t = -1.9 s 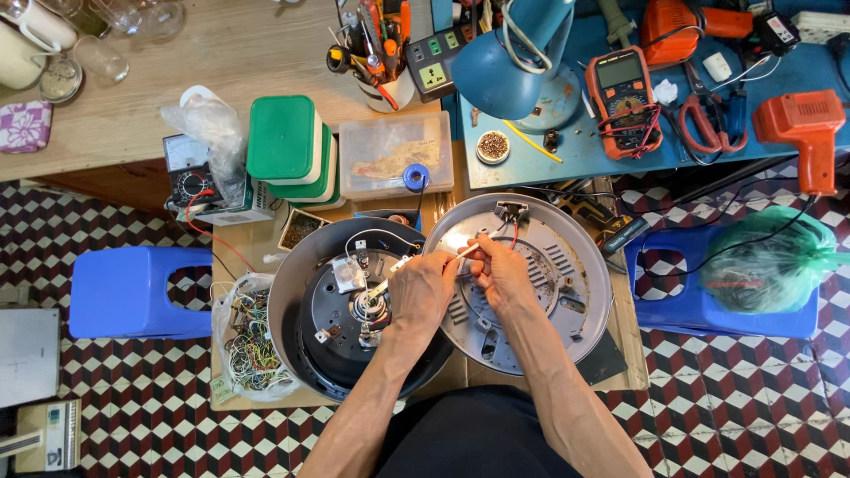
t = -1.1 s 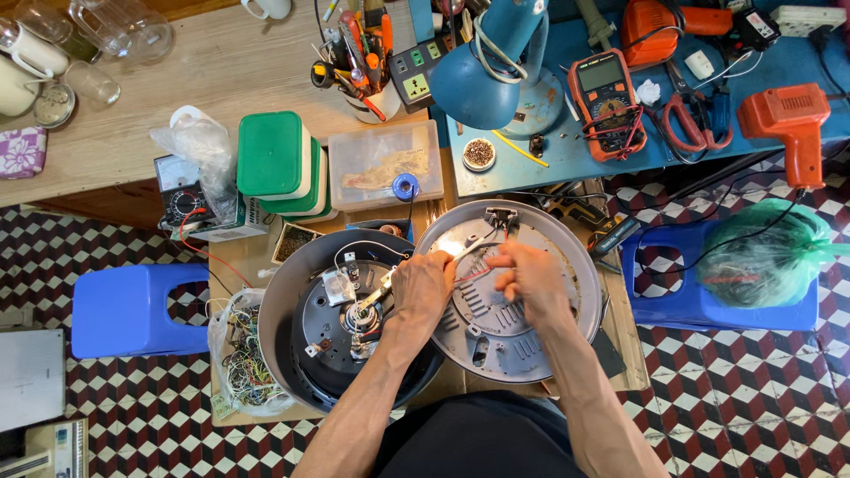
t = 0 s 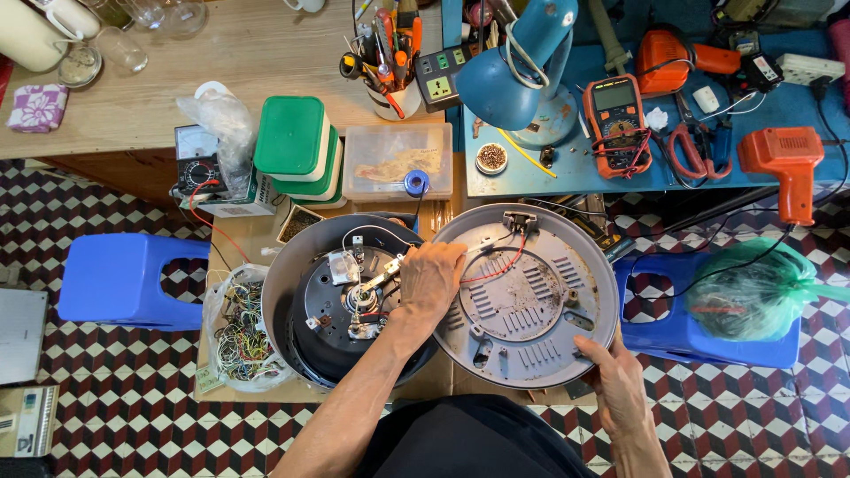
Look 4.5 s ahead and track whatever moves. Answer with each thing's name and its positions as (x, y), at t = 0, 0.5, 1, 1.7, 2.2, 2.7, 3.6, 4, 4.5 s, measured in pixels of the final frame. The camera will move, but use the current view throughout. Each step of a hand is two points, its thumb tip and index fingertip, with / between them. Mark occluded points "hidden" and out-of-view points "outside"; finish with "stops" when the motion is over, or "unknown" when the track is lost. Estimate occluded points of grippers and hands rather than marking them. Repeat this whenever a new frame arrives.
round grey vented cooker base cover: (523, 295) (550, 315) (549, 292) (516, 274) (459, 267) (409, 268) (469, 275) (495, 282) (472, 273)
left hand: (463, 258)/(460, 256) (460, 258)/(459, 261) (470, 268)/(464, 267) (427, 323)/(440, 272) (473, 385)/(446, 300) (424, 398)/(426, 303) (468, 351)/(467, 353) (451, 352)/(448, 355) (403, 277)/(404, 277)
right hand: (583, 341)/(586, 321) (634, 347)/(628, 334) (632, 305)/(640, 291) (578, 220)/(603, 193) (501, 198)/(558, 158) (450, 194)/(507, 156) (531, 218)/(581, 186) (576, 236)/(618, 202) (545, 234)/(590, 199)

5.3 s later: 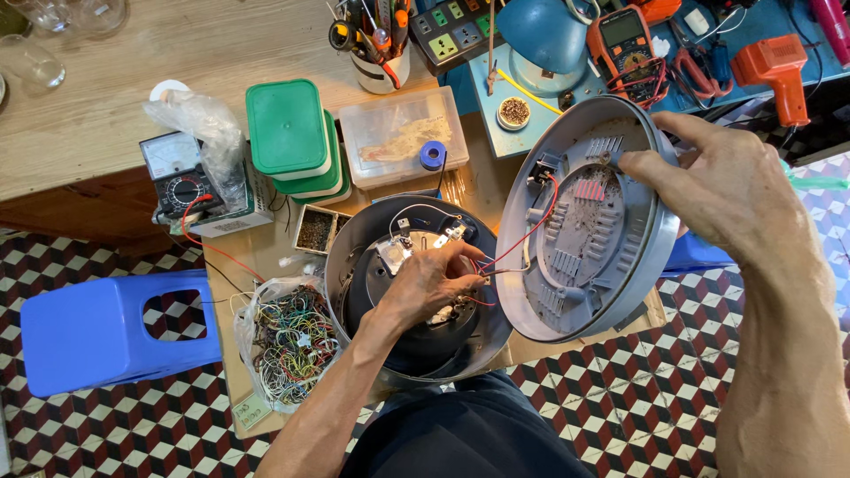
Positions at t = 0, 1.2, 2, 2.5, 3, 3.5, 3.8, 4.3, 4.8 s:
round grey vented cooker base cover: (584, 219) (560, 210) (557, 206) (550, 205) (530, 209) (520, 216) (520, 215) (510, 226) (499, 238)
left hand: (480, 284)/(478, 262) (442, 252)/(443, 241) (490, 294)/(484, 280) (454, 272)/(452, 268) (428, 273)/(422, 263) (415, 263)/(424, 286) (413, 270)/(413, 287) (407, 273)/(404, 286) (403, 284)/(384, 255)
right hand: (627, 164)/(669, 124) (563, 143)/(584, 108) (559, 142)/(597, 96) (557, 135)/(591, 100) (530, 136)/(557, 101) (518, 148)/(543, 115) (512, 152)/(544, 108) (496, 165)/(522, 134) (465, 167)/(500, 156)

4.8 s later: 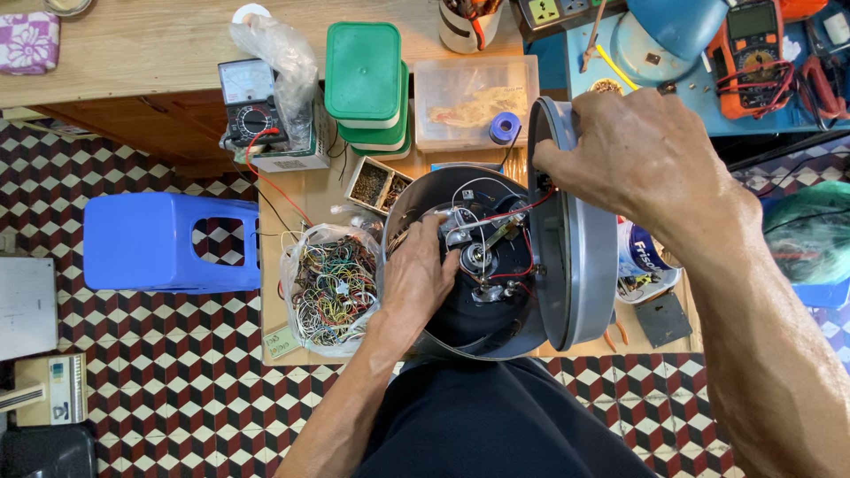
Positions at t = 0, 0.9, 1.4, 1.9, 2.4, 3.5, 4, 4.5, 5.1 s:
round grey vented cooker base cover: (574, 226) (583, 229) (577, 226) (506, 231) (470, 251) (429, 178) (437, 167) (444, 160) (444, 128)
left hand: (454, 254)/(440, 221) (509, 207)/(493, 201) (593, 366)/(516, 238) (516, 281)/(437, 206) (427, 275)/(391, 239) (327, 151)/(337, 171) (365, 159)/(346, 162) (376, 149)/(343, 150) (444, 212)/(438, 206)
right hand: (557, 144)/(595, 139) (573, 153)/(609, 127) (562, 141)/(606, 133) (465, 133)/(506, 134) (563, 175)/(546, 183) (529, 140)/(524, 138) (536, 158)/(534, 149) (541, 178)/(541, 161) (535, 186)/(541, 163)

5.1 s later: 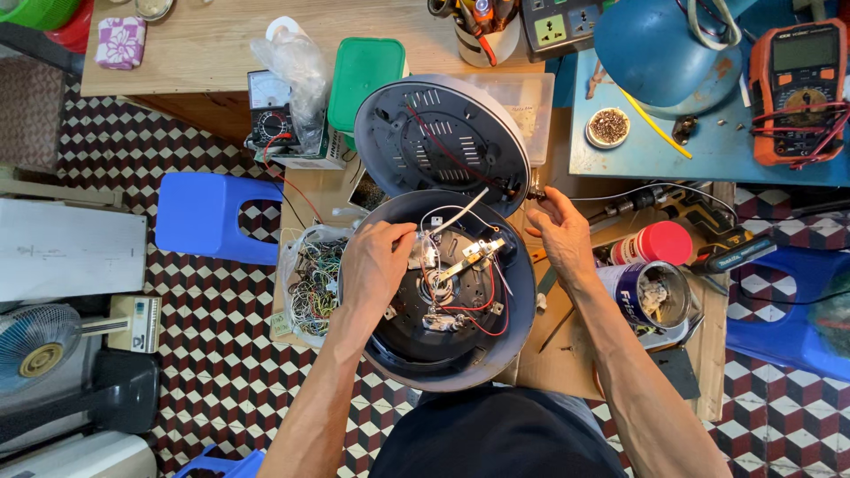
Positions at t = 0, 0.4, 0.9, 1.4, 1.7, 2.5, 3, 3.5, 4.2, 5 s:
round grey vented cooker base cover: (442, 145) (446, 142) (445, 150) (489, 132) stops
left hand: (412, 234)/(410, 226) (451, 244)/(442, 221) (433, 232)/(429, 230) (428, 229)/(423, 229) (429, 230)/(422, 228) (426, 236)/(423, 234) (427, 248)/(423, 246) (426, 242)/(421, 241) (381, 246)/(367, 217) (430, 239)/(451, 228)
right hand: (532, 212)/(548, 188) (529, 213)/(547, 189) (531, 216)/(548, 194) (525, 232)/(534, 217) (468, 228)/(484, 210) (466, 217)/(460, 225) (480, 222)/(482, 225) (507, 247)/(502, 251) stops

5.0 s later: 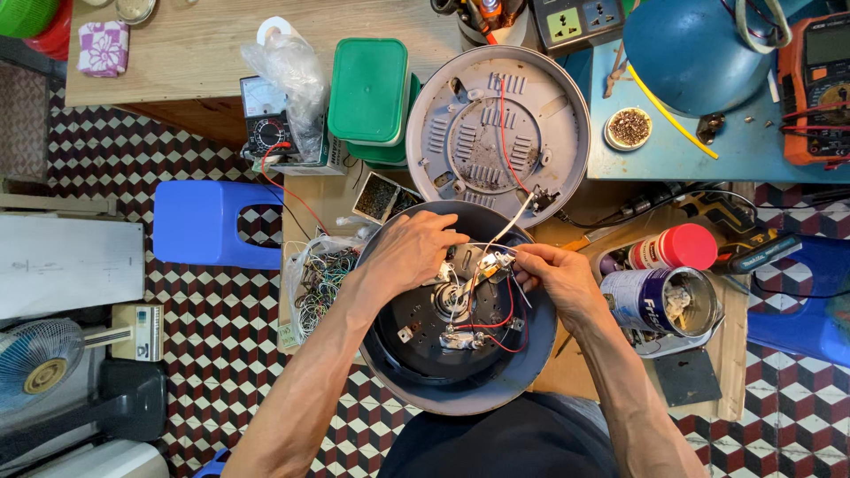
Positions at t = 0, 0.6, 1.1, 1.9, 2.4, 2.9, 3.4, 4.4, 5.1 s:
left hand: (442, 251)/(463, 238) (437, 207)/(438, 204) (407, 259)/(408, 246) (394, 283)/(415, 249) (399, 273)/(417, 251) (415, 261)/(400, 239) (417, 265)/(384, 244) (427, 279)/(386, 240) (438, 284)/(391, 239)

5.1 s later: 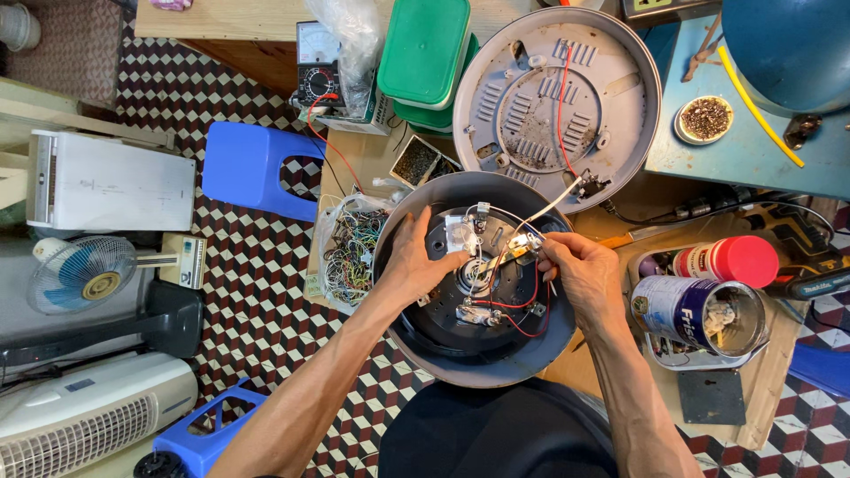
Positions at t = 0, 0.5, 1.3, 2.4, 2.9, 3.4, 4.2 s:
left hand: (464, 258)/(424, 207) (466, 257)/(420, 203) (499, 180)/(509, 177) (519, 227)/(521, 226) (524, 233)/(532, 234) (535, 240)/(548, 229) (524, 237)/(535, 223)

